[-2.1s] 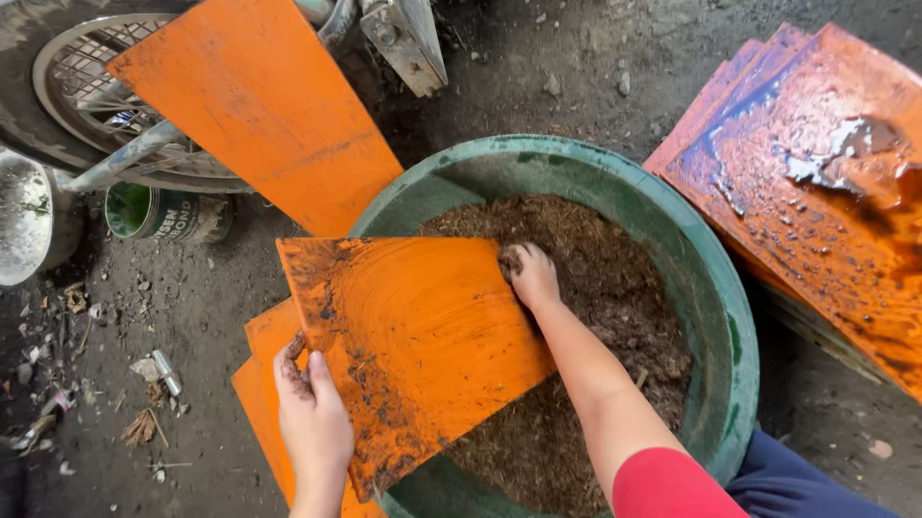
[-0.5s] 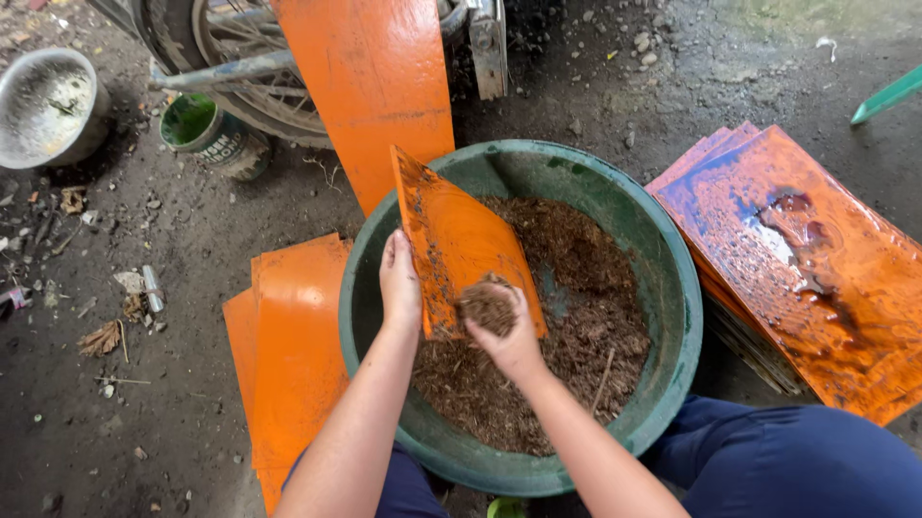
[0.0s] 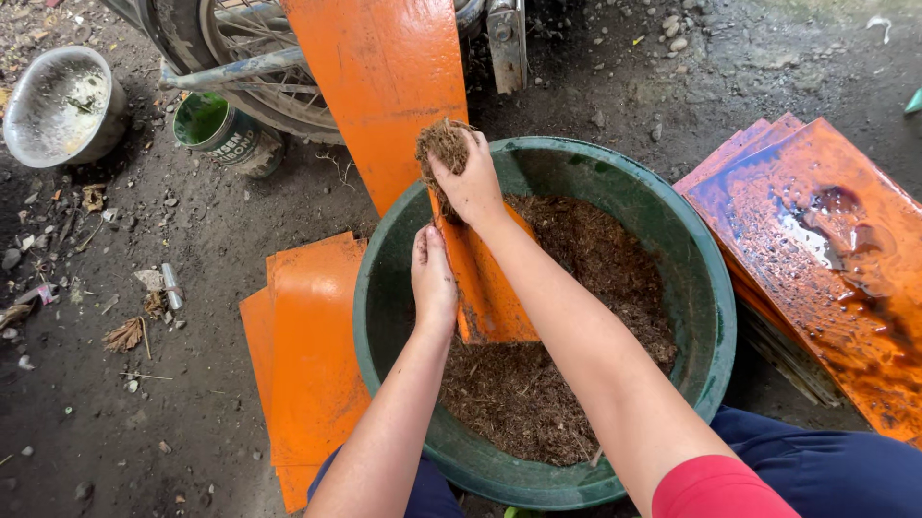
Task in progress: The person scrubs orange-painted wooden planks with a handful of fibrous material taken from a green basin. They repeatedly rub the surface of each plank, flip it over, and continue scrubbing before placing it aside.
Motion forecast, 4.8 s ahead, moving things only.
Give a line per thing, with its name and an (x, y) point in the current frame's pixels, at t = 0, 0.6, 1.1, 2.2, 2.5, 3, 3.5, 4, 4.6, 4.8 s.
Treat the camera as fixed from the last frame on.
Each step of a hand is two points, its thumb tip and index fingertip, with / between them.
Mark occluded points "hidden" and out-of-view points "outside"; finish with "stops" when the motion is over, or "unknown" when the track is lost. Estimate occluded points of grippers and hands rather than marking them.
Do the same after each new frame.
orange painted plank: (480, 276) (490, 265) (478, 268) (493, 245) (485, 263) (482, 285) (464, 353) (453, 348) (474, 338) (458, 347)
handful of brown fibrous material: (442, 147) (459, 224) (495, 193) (494, 297) (556, 340) (555, 346) (555, 352) (495, 328) (432, 293) (442, 245)
left hand: (431, 232)/(447, 227) (427, 234)/(437, 230) (452, 249)/(437, 237) (437, 229)/(447, 217) (437, 231)/(430, 220) (440, 277)/(423, 247) (411, 351)/(394, 320) (383, 337)/(380, 321) (399, 328)/(377, 301) (399, 330)/(373, 303)
right hand: (430, 159)/(451, 134) (453, 243)/(459, 216) (489, 200)/(491, 176) (478, 309)/(483, 292) (537, 336)/(554, 326) (543, 433)/(542, 375) (537, 359)/(549, 323) (481, 337)/(485, 315) (416, 323)/(419, 291) (431, 264)/(430, 240)

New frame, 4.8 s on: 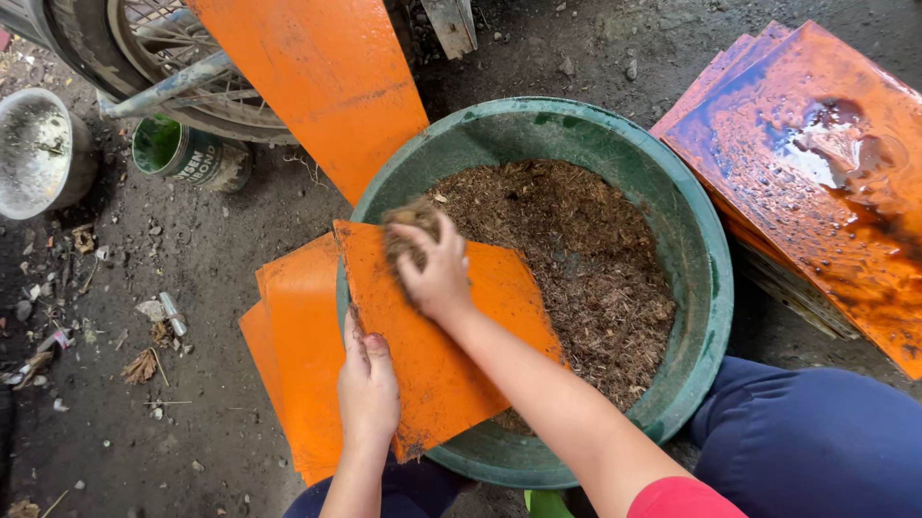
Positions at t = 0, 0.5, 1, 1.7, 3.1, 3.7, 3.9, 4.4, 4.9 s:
orange painted plank: (439, 338) (434, 328) (426, 340) (434, 333) (500, 272) (515, 258) (516, 276) (444, 346) (434, 311)
handful of brown fibrous material: (411, 233) (486, 272) (441, 222) (533, 281) (567, 340) (576, 346) (587, 333) (610, 279) (543, 260)
left hand: (373, 332)/(347, 307) (374, 326)/(351, 305) (361, 338)/(336, 321) (364, 341)/(345, 329) (516, 332)/(521, 220) (520, 295)/(518, 268) (518, 287)/(504, 258) (401, 298)/(375, 284) (333, 281)/(344, 268)
right hand: (402, 256)/(397, 231) (468, 287)/(471, 271) (432, 243)/(430, 226) (524, 286)/(529, 268) (538, 355)/(564, 306) (547, 346)/(573, 312) (550, 333)/(571, 302) (566, 284)/(609, 272) (561, 413)/(556, 356)

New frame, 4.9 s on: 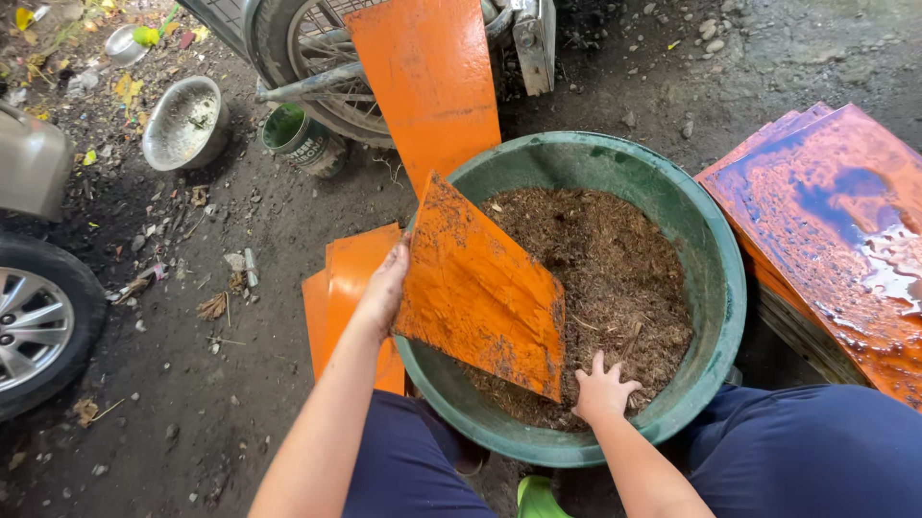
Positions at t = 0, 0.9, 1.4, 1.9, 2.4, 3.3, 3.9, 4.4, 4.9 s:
orange painted plank: (475, 292) (487, 283) (476, 283) (491, 296) (489, 291) (480, 292) (479, 297) (450, 313) (452, 305)
handful of brown fibrous material: (577, 267) (456, 198) (538, 267) (472, 184) (456, 286) (487, 279) (567, 343) hidden hidden
left hand: (402, 245)/(410, 242) (451, 251)/(448, 230) (449, 263)/(439, 238) (449, 252)/(440, 233) (410, 250)/(422, 237) (418, 262)/(412, 246) (430, 279)/(430, 261) (385, 301)/(378, 276) (384, 286)/(379, 267)
right hand: (570, 416)/(575, 365) (442, 208)/(442, 180) (525, 258)/(549, 252) (460, 188)/(479, 167) (434, 310)/(436, 281) (473, 281)/(477, 262) (573, 314)/(591, 318) (611, 375)/(650, 335) (620, 403)/(652, 337)

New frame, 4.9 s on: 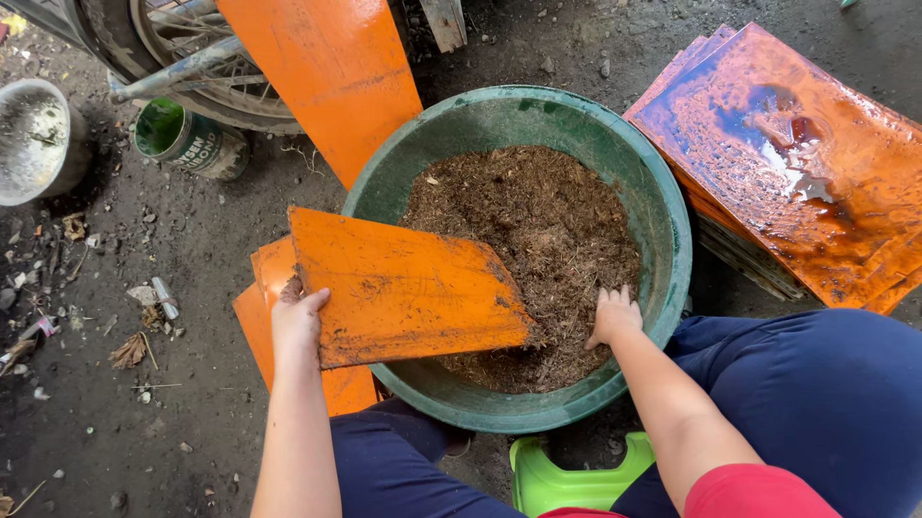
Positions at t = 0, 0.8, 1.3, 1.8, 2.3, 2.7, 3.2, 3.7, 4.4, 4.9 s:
orange painted plank: (403, 292) (405, 281) (410, 285) (422, 280) (416, 288) (409, 295) (401, 308) (399, 319) (431, 278) (410, 226)
handful of brown fibrous material: hidden (503, 285) (456, 296) (387, 272) (425, 299) (451, 319) (515, 308) hidden hidden hidden
left hand: (325, 287)/(313, 268) (334, 270)/(325, 249) (354, 268)/(338, 244) (336, 263)/(349, 258) (338, 272)/(346, 261) (329, 282)/(333, 276) (329, 302)/(317, 302) (324, 322)/(313, 321) (373, 262)/(364, 258) (392, 237)/(404, 224)
right hand: (585, 348)/(603, 279) (491, 304)/(492, 277) (453, 302)/(450, 290) (380, 296)/(383, 264) (424, 314)/(425, 282) (453, 323)/(443, 295) (513, 296)/(529, 281) (459, 229)/(466, 231) (509, 285)/(505, 284) (430, 245)/(423, 222)

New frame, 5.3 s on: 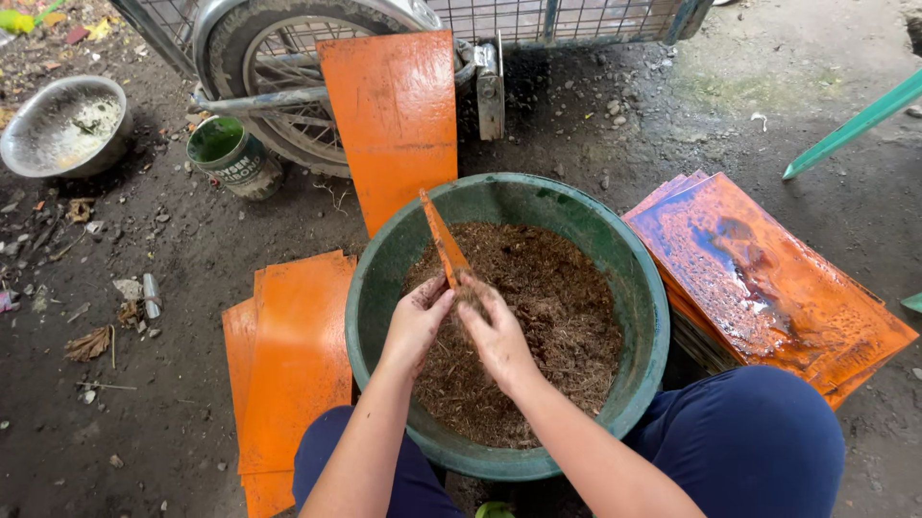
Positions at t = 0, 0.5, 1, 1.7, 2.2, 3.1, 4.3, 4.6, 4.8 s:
orange painted plank: (447, 252) (476, 301) (451, 298) (453, 305) (437, 323) (414, 300) (401, 294) (322, 285) (239, 299)
left hand: (451, 294)/(449, 277) (454, 302)/(460, 285) (435, 304)/(437, 293) (417, 318)/(397, 288) (382, 347)/(370, 329) (327, 280)/(327, 273) (349, 268)/(350, 271) (192, 296)/(204, 295) (147, 357)/(153, 344)
right hand: (463, 304)/(465, 279) (428, 203)/(442, 179) (472, 300)/(468, 290) (438, 300)/(431, 279) (480, 309)/(483, 308) (515, 324)/(509, 317) (498, 361)/(499, 356) (503, 364)/(505, 359) (504, 373)/(507, 365)

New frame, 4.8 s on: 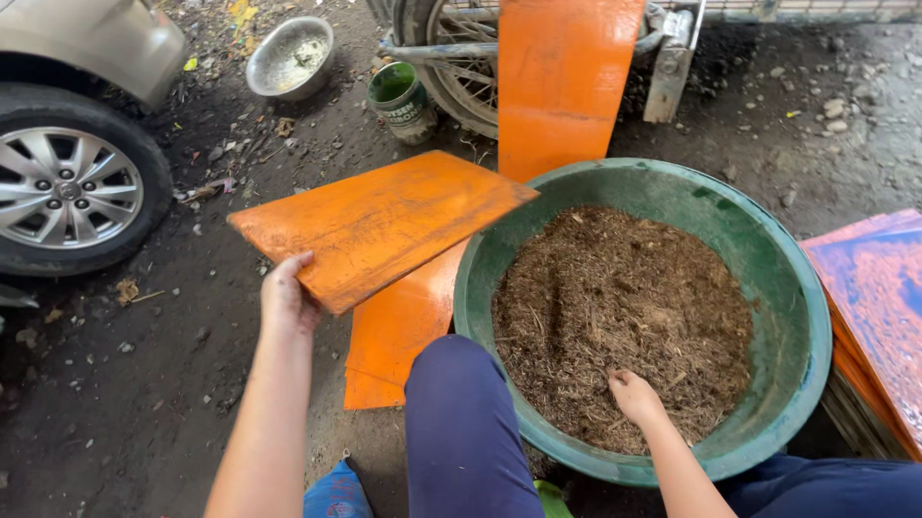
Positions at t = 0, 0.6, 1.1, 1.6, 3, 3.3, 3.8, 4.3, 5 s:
orange painted plank: (382, 223) (388, 298) (394, 309) stops
orange plank with dark wet stains: (882, 309) (882, 309) (882, 309) (882, 309) outside (836, 291) (644, 285) (610, 314) (655, 272)
left hand: (308, 251)/(314, 243) (382, 325)/(386, 319) (369, 243)/(339, 228) (547, 244)/(523, 209) (563, 248)/(539, 208) (543, 264)/(519, 229) (461, 253)/(440, 237) (445, 300)/(444, 291) (635, 329)/(628, 303)
right hand: (600, 368)/(605, 362) (611, 379)/(618, 371) (662, 344)/(678, 316) outside outside (753, 314)/(752, 309) (550, 317)/(547, 316) (529, 325)/(526, 326) (595, 233)/(565, 257)

